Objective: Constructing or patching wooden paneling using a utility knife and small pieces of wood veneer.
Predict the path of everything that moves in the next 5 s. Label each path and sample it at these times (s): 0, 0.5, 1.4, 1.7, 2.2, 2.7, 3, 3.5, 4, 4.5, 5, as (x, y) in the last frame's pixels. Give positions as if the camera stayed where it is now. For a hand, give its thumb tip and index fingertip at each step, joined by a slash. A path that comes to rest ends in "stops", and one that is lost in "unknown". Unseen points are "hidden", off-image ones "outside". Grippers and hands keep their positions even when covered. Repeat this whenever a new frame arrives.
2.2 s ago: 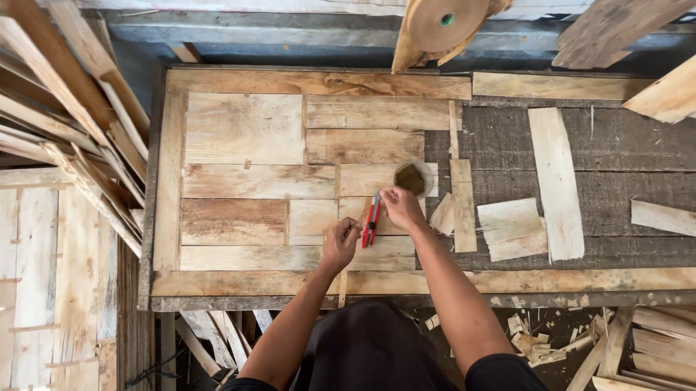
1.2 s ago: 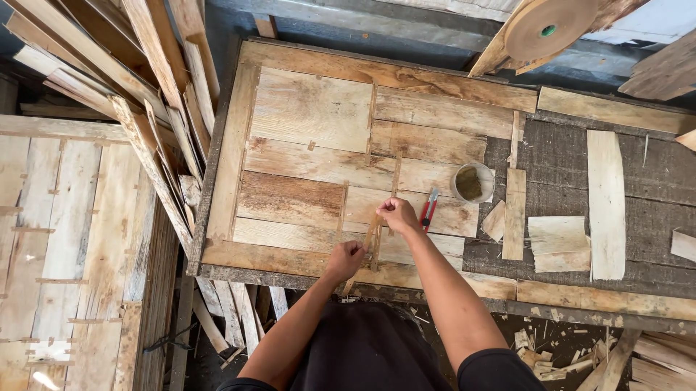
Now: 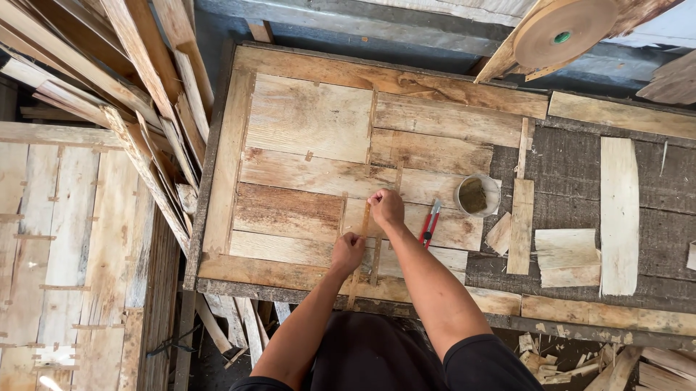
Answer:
strip of brown paper tape: (364, 226) (365, 225) (366, 227) (372, 223) (387, 246) (363, 230) (360, 228) (357, 227) (357, 224) (394, 220) (443, 218)
left hand: (363, 238)/(360, 242) (364, 237)/(360, 242) (366, 237)/(362, 241) (379, 235)/(373, 239) (385, 250)/(381, 251) (362, 243)/(359, 243) (358, 240)/(355, 241) (356, 238)/(353, 239) (355, 236)/(354, 238) (389, 232)/(388, 234) (436, 225)/(433, 226)
right hand: (369, 198)/(374, 201) (368, 198)/(374, 200) (365, 204)/(382, 195) (364, 205)/(381, 192) (365, 205)/(382, 193) (364, 201)/(382, 192) (367, 199)/(382, 195) (366, 198)/(385, 196) (365, 200)/(383, 195) (412, 200)/(402, 204) (455, 205)/(455, 204)

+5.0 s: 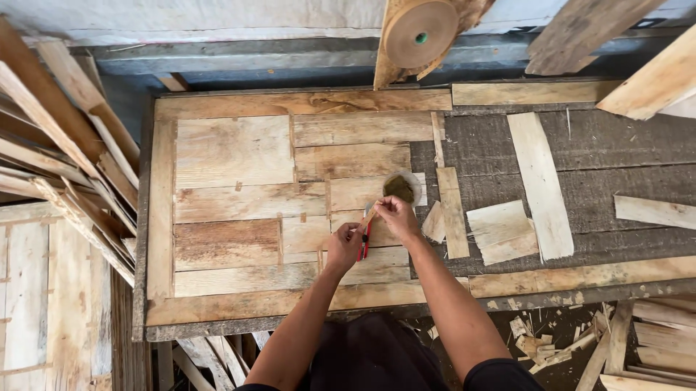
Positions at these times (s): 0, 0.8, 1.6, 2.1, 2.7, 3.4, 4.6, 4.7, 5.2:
strip of brown paper tape: (367, 219) (395, 195) (394, 207) (376, 219) (321, 238) (227, 267) (223, 256) (224, 253) (222, 250)
clear plastic cup with sponge: (401, 189) (399, 188) (399, 190) (394, 190) (384, 199) stops
left hand: (360, 228)/(360, 229) (390, 205)/(384, 212) (392, 216)/(387, 220) (373, 229)/(371, 235) (312, 254)/(310, 260) (211, 280)/(213, 286) (218, 267)/(223, 275) (220, 264)/(224, 271) (222, 258)/(226, 266)
right hand: (376, 205)/(376, 205) (396, 190)/(421, 174) (392, 195)/(424, 172) (406, 175)/(411, 170) (333, 212)/(334, 212) (242, 239)/(247, 241) (221, 228)/(228, 229) (221, 224)/(229, 224) (218, 224)/(224, 222)

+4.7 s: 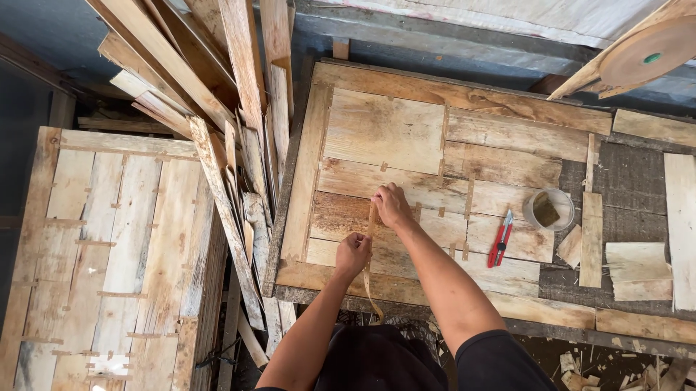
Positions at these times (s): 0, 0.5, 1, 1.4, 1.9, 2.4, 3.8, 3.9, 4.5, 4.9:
left hand: (370, 236)/(368, 244) (369, 231)/(368, 239) (368, 231)/(367, 239) (369, 231)/(368, 238) (368, 230)/(367, 238) (369, 229)/(368, 236) (366, 232)/(362, 231) (365, 232)/(361, 230) (365, 237)/(361, 236) (365, 237)/(362, 237)

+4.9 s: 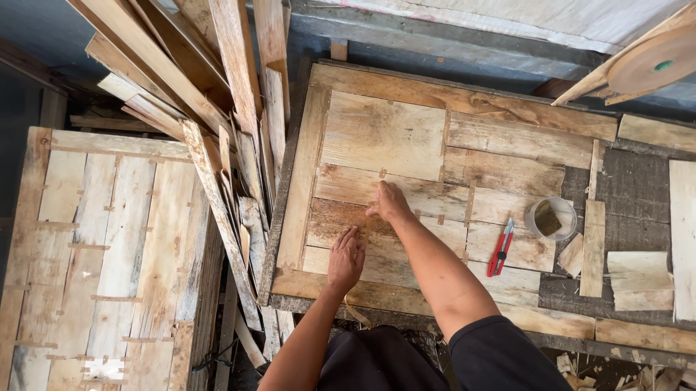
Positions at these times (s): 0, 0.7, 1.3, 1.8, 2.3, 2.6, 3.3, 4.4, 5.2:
strip of brown paper tape: (362, 234) (348, 244) (348, 254) (352, 261) (353, 261) (354, 262) (354, 262) (366, 268) (337, 247)
left hand: (362, 246)/(358, 245) (351, 243)/(349, 243) (346, 262)/(344, 262) (349, 268)/(346, 269) (351, 270)/(348, 272) (351, 269)/(348, 271) (352, 270)/(349, 271) (376, 278)/(369, 280) (339, 250)/(335, 254)
right hand: (365, 213)/(380, 196) (371, 206)/(380, 195) (368, 257)/(371, 255) (360, 245)/(369, 250) (355, 245)/(369, 251) (352, 246)/(369, 252) (353, 251)/(372, 248) (348, 255)/(374, 238) (351, 253)/(372, 253)

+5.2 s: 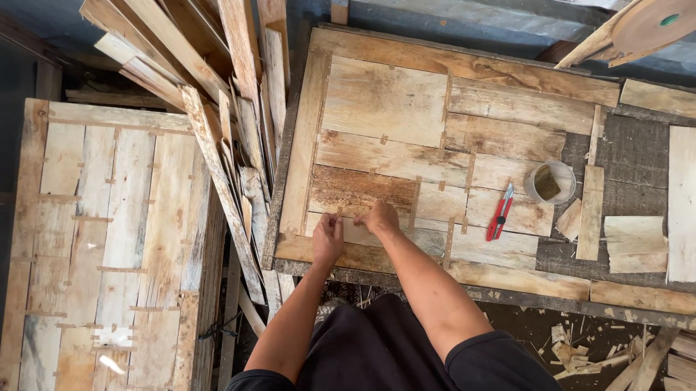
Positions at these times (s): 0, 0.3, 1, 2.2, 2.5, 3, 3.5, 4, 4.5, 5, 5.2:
strip of brown paper tape: (338, 215) (337, 214) (336, 214) (368, 230) (393, 234) (464, 225) (539, 206) (552, 190) (547, 185) (538, 200) (540, 207)
clear plastic cup with sponge: (550, 182) (550, 182) (550, 182) (550, 182) (550, 182) (550, 182) (550, 182) (545, 183) (530, 182) stops
left hand: (340, 218)/(336, 222) (339, 217)/(337, 222) (338, 220)/(336, 226) (373, 236)/(371, 230) (395, 238)/(394, 236) (461, 232)/(456, 232) (532, 219)/(525, 228) (545, 203)/(534, 213) (547, 199)/(538, 211) (546, 208)/(535, 217) (545, 221)/(534, 227)
right hand: (352, 222)/(373, 221) (361, 211)/(370, 217) (358, 208)/(374, 216) (374, 231)/(376, 229) (397, 234)/(400, 231) (478, 216)/(481, 218) (550, 198)/(554, 198) (571, 190)/(584, 182) (537, 188)/(565, 179) stops

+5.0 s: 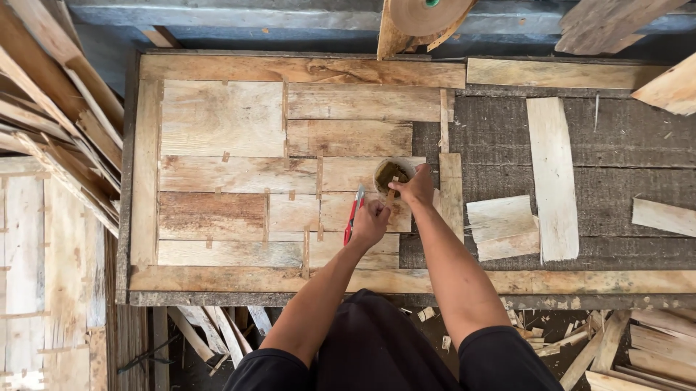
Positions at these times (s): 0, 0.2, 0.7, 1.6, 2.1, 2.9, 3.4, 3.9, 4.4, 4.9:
strip of brown paper tape: (389, 198) (388, 206) (343, 228) (298, 255) (284, 263) (281, 266) (279, 266) (279, 266) (282, 266) (287, 277)
left hand: (389, 206)/(383, 217) (384, 221)/(377, 228) (338, 241)/(339, 244) (284, 273)/(286, 277) (281, 284)/(284, 288) (278, 284)/(283, 292) (277, 284)/(282, 292) (279, 285)/(282, 294) (285, 283)/(284, 287) (280, 282)/(283, 280)
right hand: (389, 183)/(418, 169) (389, 182)/(417, 171) (369, 188)/(371, 189) (308, 230)/(310, 232) (289, 240)/(295, 241) (282, 240)/(289, 241) (281, 240)/(287, 241) (279, 239)/(289, 239) (278, 247)/(290, 241) (281, 250)/(292, 240)

